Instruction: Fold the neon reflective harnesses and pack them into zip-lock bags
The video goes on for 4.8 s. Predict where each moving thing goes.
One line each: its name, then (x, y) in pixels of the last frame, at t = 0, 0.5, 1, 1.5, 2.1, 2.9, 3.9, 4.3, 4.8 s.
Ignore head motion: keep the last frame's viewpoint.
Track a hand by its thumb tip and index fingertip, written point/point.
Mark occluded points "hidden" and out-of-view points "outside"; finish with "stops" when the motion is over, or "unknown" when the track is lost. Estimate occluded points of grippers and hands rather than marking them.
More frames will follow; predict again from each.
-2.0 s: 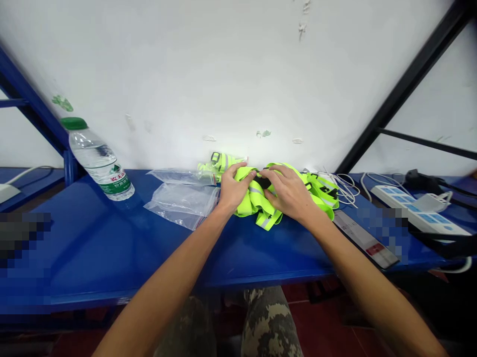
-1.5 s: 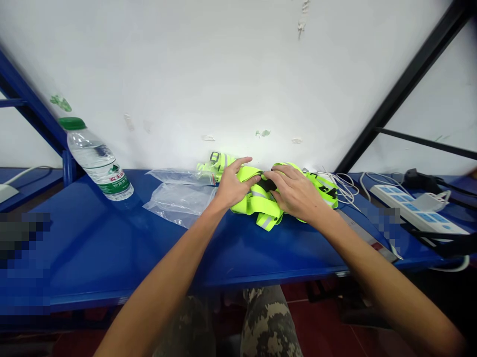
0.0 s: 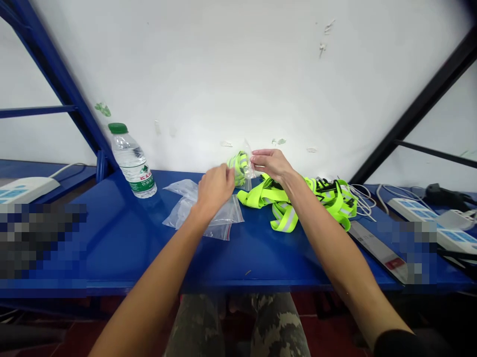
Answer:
neon reflective harness: (238, 169) (255, 187) (266, 190) (312, 164) (304, 175) (295, 181) (289, 187) (291, 187) (298, 181)
clear zip-lock bag: (241, 167) (251, 177) (261, 184) (221, 173) (202, 188) stops
left hand: (236, 172)/(230, 181) (259, 173)/(252, 181) (269, 177)/(263, 186) (197, 158)/(192, 166) (282, 182)/(278, 165) (269, 190)/(276, 175) (284, 175)/(271, 165) (284, 177)/(274, 169) (259, 164)/(256, 157)
right hand: (250, 160)/(253, 155) (255, 181)/(260, 175) (262, 185)/(267, 192) (325, 157)/(316, 159) (314, 151)/(307, 163) (311, 162)/(316, 158) (290, 184)/(279, 166) (294, 188)/(285, 170) (296, 174)/(303, 152)

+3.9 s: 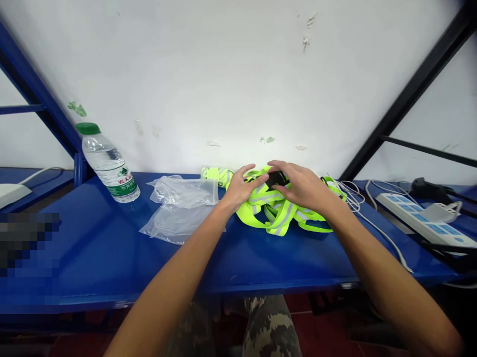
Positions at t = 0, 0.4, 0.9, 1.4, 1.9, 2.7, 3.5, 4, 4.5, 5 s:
neon reflective harness: (266, 189) (269, 190) (276, 183) (270, 188) (283, 187) stops
neon reflective harness: (215, 177) (215, 177) (215, 177) (215, 177) (215, 177) (234, 183) (243, 186) (246, 185) (306, 160) (266, 170)
clear zip-lock bag: (186, 191) (186, 191) (186, 191) (184, 205) (171, 211) (171, 204) (171, 204) (171, 204) (171, 204) hidden
clear zip-lock bag: (214, 177) (214, 177) (214, 177) (214, 177) (214, 180) (231, 183) (239, 187) (245, 187) (182, 165) (165, 209)
stack of clear zip-lock bags: (179, 215) (179, 215) (179, 215) (181, 224) (167, 228) (166, 220) stops
left hand: (271, 175)/(258, 164) (271, 177)/(262, 169) (245, 164)/(242, 157) (221, 225)/(207, 197) (211, 207)/(203, 210) (246, 179)/(243, 189) (243, 183)/(240, 192) (223, 173)/(228, 181) (148, 168)/(146, 185) (248, 165)/(249, 169)
right hand: (277, 184)/(265, 166) (281, 188)/(272, 170) (283, 173)/(290, 150) (270, 174)/(267, 159) (234, 181)/(234, 177) (242, 193)/(246, 177) (252, 186)/(251, 182) (256, 189)/(261, 185) (317, 151)/(314, 162) (275, 148)/(278, 155)

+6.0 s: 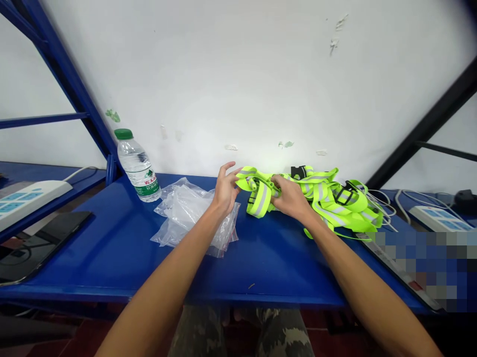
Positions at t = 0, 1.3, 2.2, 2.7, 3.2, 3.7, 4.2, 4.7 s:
neon reflective harness: (259, 188) (265, 197) (267, 199) (276, 200) (278, 203) (276, 199) (294, 193) (255, 213)
left hand: (242, 178)/(238, 164) (267, 202)/(258, 180) (248, 195)/(264, 179) (263, 193)/(274, 180) (266, 198)/(277, 185) (247, 193)/(258, 179) (267, 193)/(249, 170) (206, 212)/(203, 195)
right hand: (270, 194)/(268, 184) (278, 188)/(273, 188) (267, 192)/(262, 186) (274, 192)/(270, 177) (278, 200)/(275, 188) (295, 189)/(293, 178) (385, 153)/(407, 150) (250, 223)/(246, 195)

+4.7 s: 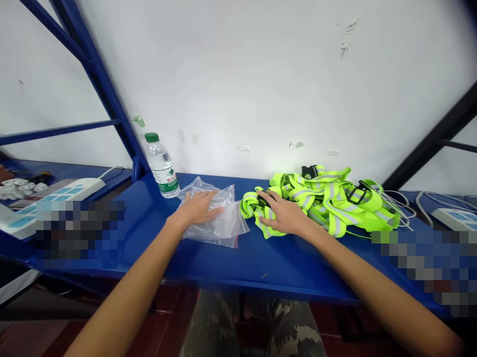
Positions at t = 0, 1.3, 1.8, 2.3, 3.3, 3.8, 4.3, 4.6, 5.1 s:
neon reflective harness: (267, 208) (275, 192) (275, 192) (275, 192) (275, 191) (273, 189) (275, 191) (274, 190) (270, 190)
clear zip-lock bag: (211, 212) (216, 208) (225, 212) (214, 220) (212, 211) stops
stack of clear zip-lock bags: (210, 217) (215, 219) (220, 221) (211, 221) (204, 214) stops
left hand: (221, 207)/(217, 192) (223, 186)/(210, 188) (227, 187)/(217, 194) (236, 208)/(229, 205) (274, 196)/(271, 194) (272, 199)/(270, 198) (272, 206)/(267, 190) (260, 197)/(259, 182) (253, 184)/(247, 170)
right hand: (261, 218)/(258, 192) (234, 237)/(236, 210) (259, 209)/(256, 205) (245, 225)/(241, 220) (276, 191)/(275, 194) (279, 186)/(273, 196) (276, 193)/(278, 194) (282, 186)/(282, 194) (273, 197)/(279, 184)

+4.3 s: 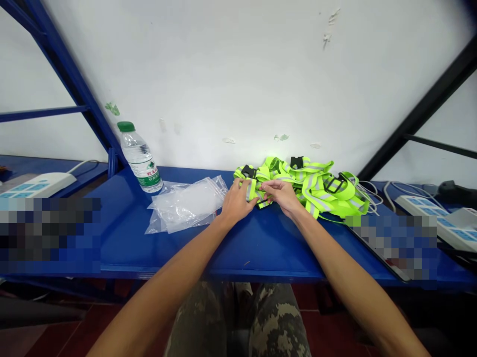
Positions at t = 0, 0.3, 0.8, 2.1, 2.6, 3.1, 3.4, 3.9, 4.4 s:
neon reflective harness: (258, 182) (257, 182) (254, 182) (262, 195) (256, 203) (259, 196) (260, 198) (263, 202) (264, 188)
left hand: (256, 197)/(252, 182) (245, 190)/(244, 175) (238, 177)/(231, 163) (235, 178)/(242, 178) (231, 176)/(238, 180) (233, 178)/(241, 175) (237, 176)/(242, 178) (255, 186)/(252, 176) (249, 184)/(245, 177)
right hand: (260, 185)/(262, 186) (266, 178)/(266, 186) (258, 189)/(264, 176) (279, 173)/(277, 164) (246, 213)/(243, 203) (271, 185)/(261, 178) (265, 189)/(260, 179) (268, 190)/(269, 189) (269, 183)/(272, 164)

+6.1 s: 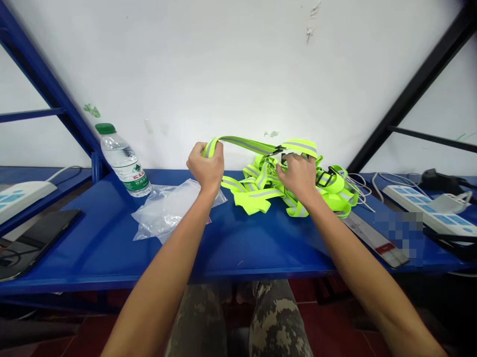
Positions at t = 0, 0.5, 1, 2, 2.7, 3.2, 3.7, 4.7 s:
neon reflective harness: (255, 177) (251, 178) (257, 186) (252, 190) (257, 169) (266, 174) (259, 162) (248, 186)
left hand: (216, 143)/(215, 155) (185, 123)/(194, 141) (214, 173)/(205, 158) (212, 148)/(203, 121) (242, 190)/(235, 181) (246, 232)/(239, 214) (233, 174)/(241, 154) (211, 143)/(204, 139)
right hand: (279, 164)/(281, 160) (272, 192)/(280, 180) (275, 169)/(272, 166) (272, 208)/(264, 193) (278, 145)/(276, 145) (297, 133)/(300, 129) (276, 120)/(280, 122) (264, 176)/(261, 162)

